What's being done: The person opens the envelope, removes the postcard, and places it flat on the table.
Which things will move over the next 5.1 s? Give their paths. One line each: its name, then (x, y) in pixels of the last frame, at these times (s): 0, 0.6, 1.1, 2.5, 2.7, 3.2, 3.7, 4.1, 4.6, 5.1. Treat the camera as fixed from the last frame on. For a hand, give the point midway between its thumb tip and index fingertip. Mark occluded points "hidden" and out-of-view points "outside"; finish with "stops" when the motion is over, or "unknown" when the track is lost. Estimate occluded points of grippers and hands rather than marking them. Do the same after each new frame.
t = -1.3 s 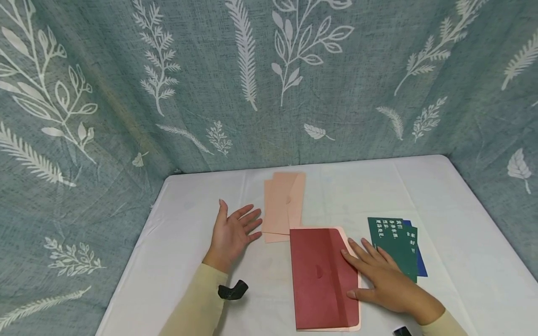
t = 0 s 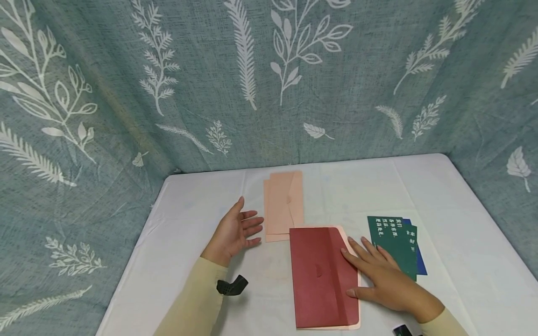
pink envelope: (287, 202) (287, 202) (295, 205) (294, 205) (290, 204) (271, 196) (270, 195) (280, 201) (291, 218) (299, 231)
left hand: (241, 204) (248, 186) (256, 189) (268, 203) (264, 202) (249, 198) (244, 197) (253, 204) (263, 217) (269, 230)

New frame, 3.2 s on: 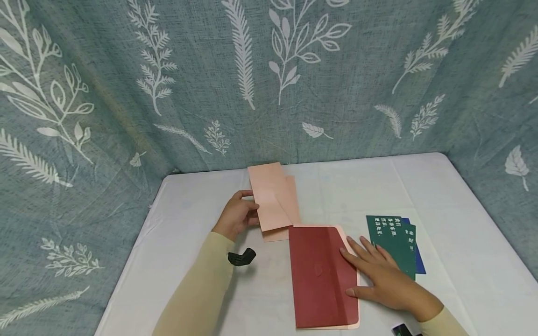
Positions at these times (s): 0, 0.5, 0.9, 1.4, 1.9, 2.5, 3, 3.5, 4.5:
pink envelope: (270, 196) (269, 194) (279, 201) (290, 218) (298, 230) (310, 253) (312, 268) stops
left hand: (248, 198) (243, 197) (252, 204) (262, 217) (268, 230) (279, 250) (281, 261) (278, 259) (295, 262)

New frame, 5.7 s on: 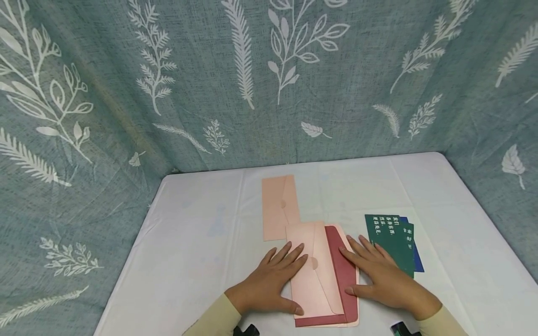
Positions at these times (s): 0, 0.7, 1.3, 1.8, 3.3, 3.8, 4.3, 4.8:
right hand: (328, 264) (319, 260) (303, 271) (303, 274) (312, 263) (316, 259) (320, 254) (325, 256)

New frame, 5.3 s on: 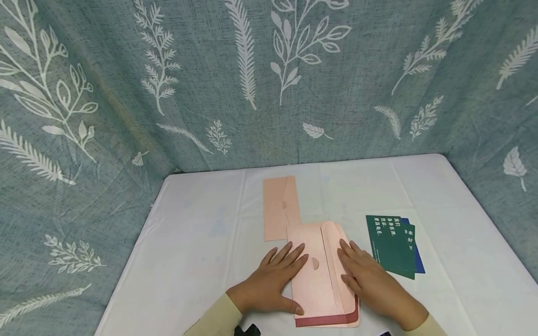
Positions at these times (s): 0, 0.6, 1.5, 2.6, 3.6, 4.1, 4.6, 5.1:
left hand: (295, 277) (301, 265) (310, 261) stops

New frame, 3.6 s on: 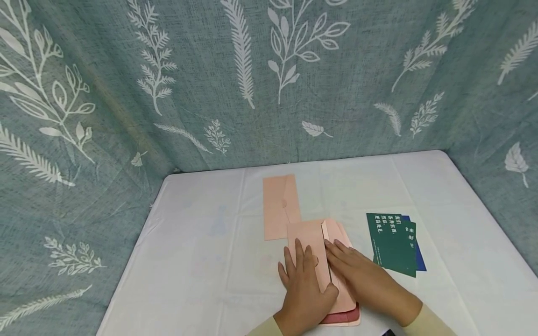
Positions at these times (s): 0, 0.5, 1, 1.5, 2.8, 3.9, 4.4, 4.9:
right hand: (316, 261) (317, 262) (316, 264) (316, 264) (326, 261) (331, 260) (334, 259) (336, 258)

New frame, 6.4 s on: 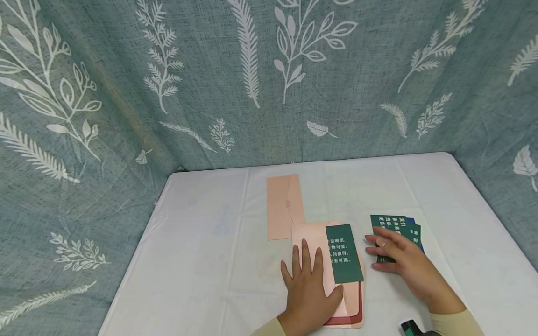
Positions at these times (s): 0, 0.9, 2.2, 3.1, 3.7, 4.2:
right hand: (360, 230) (349, 239) (340, 246) (338, 235) (340, 235) (346, 235)

